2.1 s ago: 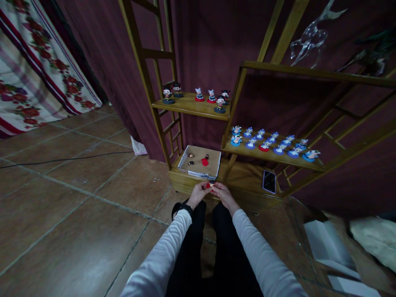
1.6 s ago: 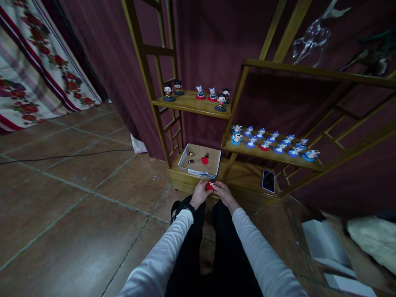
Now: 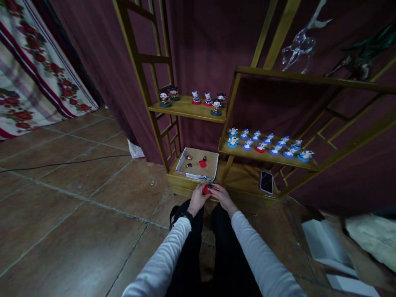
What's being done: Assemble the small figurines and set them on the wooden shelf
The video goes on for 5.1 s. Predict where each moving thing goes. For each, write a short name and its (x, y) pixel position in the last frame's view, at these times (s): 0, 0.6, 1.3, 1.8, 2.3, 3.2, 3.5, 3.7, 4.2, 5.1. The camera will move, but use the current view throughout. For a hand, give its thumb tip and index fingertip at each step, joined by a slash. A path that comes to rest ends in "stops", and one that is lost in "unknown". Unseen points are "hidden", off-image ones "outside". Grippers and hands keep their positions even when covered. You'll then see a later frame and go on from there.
black-haired figurine on red base: (207, 190) (205, 187) (207, 186) (209, 185) (209, 190) (204, 188) (195, 168) (184, 145) (183, 99) (201, 102)

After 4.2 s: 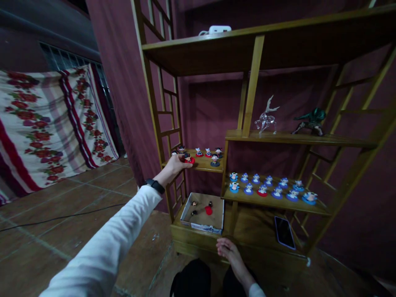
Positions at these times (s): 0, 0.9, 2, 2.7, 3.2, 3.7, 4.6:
black-haired figurine on red base: (189, 159) (203, 158) stops
left hand: (195, 166)/(192, 161) (206, 166)/(206, 160) (210, 160)/(213, 142) (207, 166)/(204, 149) stops

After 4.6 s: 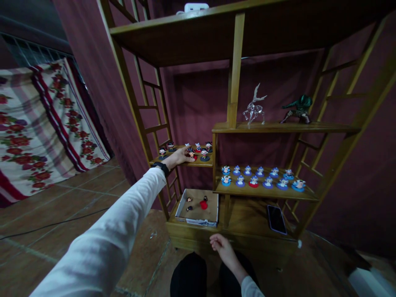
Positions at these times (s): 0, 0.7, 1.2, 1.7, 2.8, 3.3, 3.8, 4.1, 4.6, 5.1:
round red base: (203, 204) (203, 204) (203, 204) (203, 204) (203, 204) (202, 203) (204, 203) (202, 206) (176, 204) (180, 202)
left hand: (196, 161)/(193, 146) (196, 163)/(194, 147) (196, 162)/(193, 147) (195, 160)/(191, 144) (187, 207)/(185, 206) (186, 206)/(184, 203) (191, 206)/(190, 203) (201, 206)/(200, 206) (177, 204)/(174, 205) (181, 201)/(178, 202)
right hand: (212, 242)/(211, 241) (213, 242)/(211, 242) (212, 242)/(211, 241) (212, 243)/(210, 242) (207, 216)/(204, 215) (201, 205)/(202, 201) (205, 200)/(206, 201) (202, 207)/(202, 206) (198, 203)/(197, 202) (193, 204)/(193, 204)

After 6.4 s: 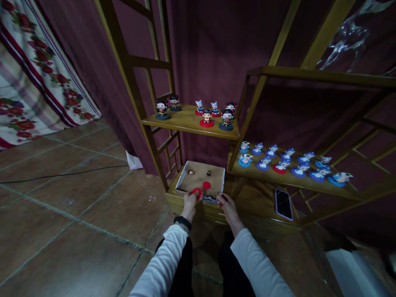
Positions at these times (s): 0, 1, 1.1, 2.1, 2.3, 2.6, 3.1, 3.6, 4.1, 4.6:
round red base: (196, 192) (206, 190) (207, 190) (205, 191) (206, 193) (206, 193) (205, 208) (214, 230) stops
small black-haired figurine: (220, 200) (214, 190) (214, 190) (211, 192) (211, 192) (210, 190) (206, 202) (215, 220) stops
left hand: (199, 192)/(197, 191) (207, 191)/(207, 188) (207, 191)/(207, 188) (208, 193)/(209, 191) (208, 191)/(209, 191) (209, 190)/(210, 190) (205, 205)/(205, 202) (217, 222)/(215, 218) stops
right hand: (219, 197)/(219, 195) (212, 191)/(212, 187) (212, 191)/(212, 187) (212, 193)/(209, 189) (211, 194)/(208, 189) (211, 194)/(211, 185) (212, 207)/(212, 202) (218, 224)/(217, 223) (216, 223)/(215, 222) (216, 224)/(215, 218)

